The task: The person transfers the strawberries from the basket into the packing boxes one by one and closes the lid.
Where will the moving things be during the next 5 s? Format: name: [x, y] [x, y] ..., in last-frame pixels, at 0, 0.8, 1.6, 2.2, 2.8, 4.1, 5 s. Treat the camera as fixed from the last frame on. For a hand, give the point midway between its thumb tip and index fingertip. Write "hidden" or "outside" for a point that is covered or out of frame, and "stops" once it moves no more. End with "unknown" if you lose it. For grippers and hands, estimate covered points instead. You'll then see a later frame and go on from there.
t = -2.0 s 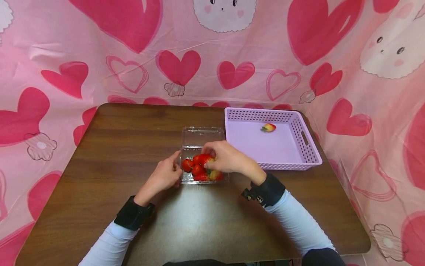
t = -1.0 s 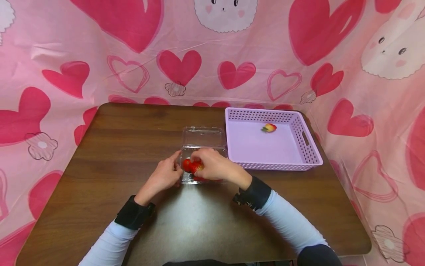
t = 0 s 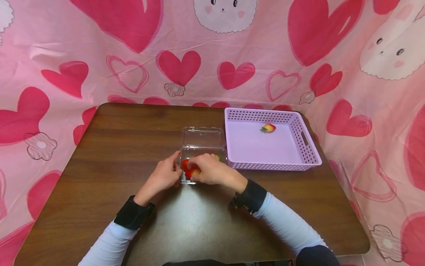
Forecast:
right hand: [187, 176] [186, 177] [185, 178] [186, 173] [199, 159] [238, 129] [252, 122]

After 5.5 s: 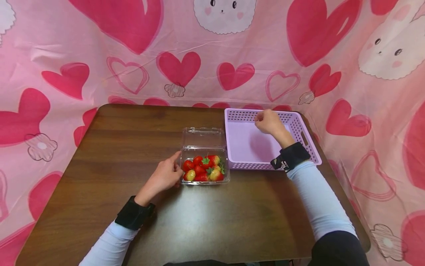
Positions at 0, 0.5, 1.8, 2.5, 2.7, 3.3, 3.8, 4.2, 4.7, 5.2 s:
red and yellow strawberry: hidden hidden [267, 129] [268, 137] [269, 142] [269, 142] [269, 141] [269, 140] [267, 140] [263, 141]
right hand: [258, 122] [263, 122] [265, 128] [267, 136] [267, 140] [267, 141] [266, 140] [266, 139] [265, 138] [261, 140]

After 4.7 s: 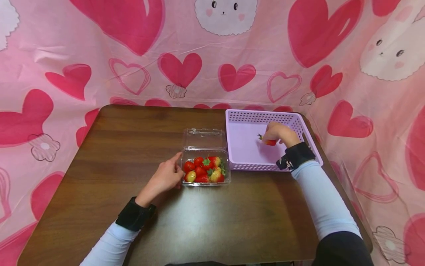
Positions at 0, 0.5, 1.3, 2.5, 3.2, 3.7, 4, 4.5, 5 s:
red and yellow strawberry: [268, 140] [264, 142] [257, 144] [245, 146] [237, 148] [229, 150] [224, 152] [217, 155] [216, 160]
right hand: [266, 139] [262, 140] [256, 144] [244, 146] [236, 149] [228, 152] [222, 154] [215, 158] [214, 162]

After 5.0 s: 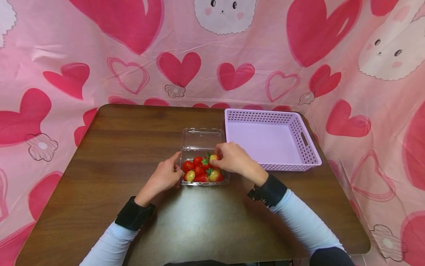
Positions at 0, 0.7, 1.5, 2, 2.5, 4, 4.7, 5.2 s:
clear plastic clamshell box: [205, 158] [205, 158] [202, 158] [194, 159] [189, 159] [189, 156] [189, 159] [190, 164]
red and yellow strawberry: [190, 176] [190, 176] [188, 176] [179, 178] stops
red and yellow strawberry: [215, 160] [216, 162] [214, 162] [207, 163] [202, 163] stops
left hand: [180, 163] [180, 163] [178, 163] [169, 164] [161, 157] [165, 151] [165, 150] [162, 146]
right hand: [213, 162] [213, 164] [219, 169] [217, 170] [215, 162] [213, 147] [214, 141] [218, 144]

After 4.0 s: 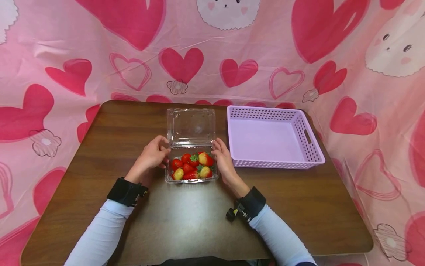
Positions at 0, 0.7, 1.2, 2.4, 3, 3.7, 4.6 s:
clear plastic clamshell box: [191, 154] [191, 156] [192, 162] [192, 164] [193, 163] [192, 159] [193, 158]
left hand: [168, 148] [168, 147] [165, 143] [168, 155] [166, 165] stops
right hand: [215, 145] [217, 138] [220, 142] [219, 169] [217, 171] [214, 166] [214, 166]

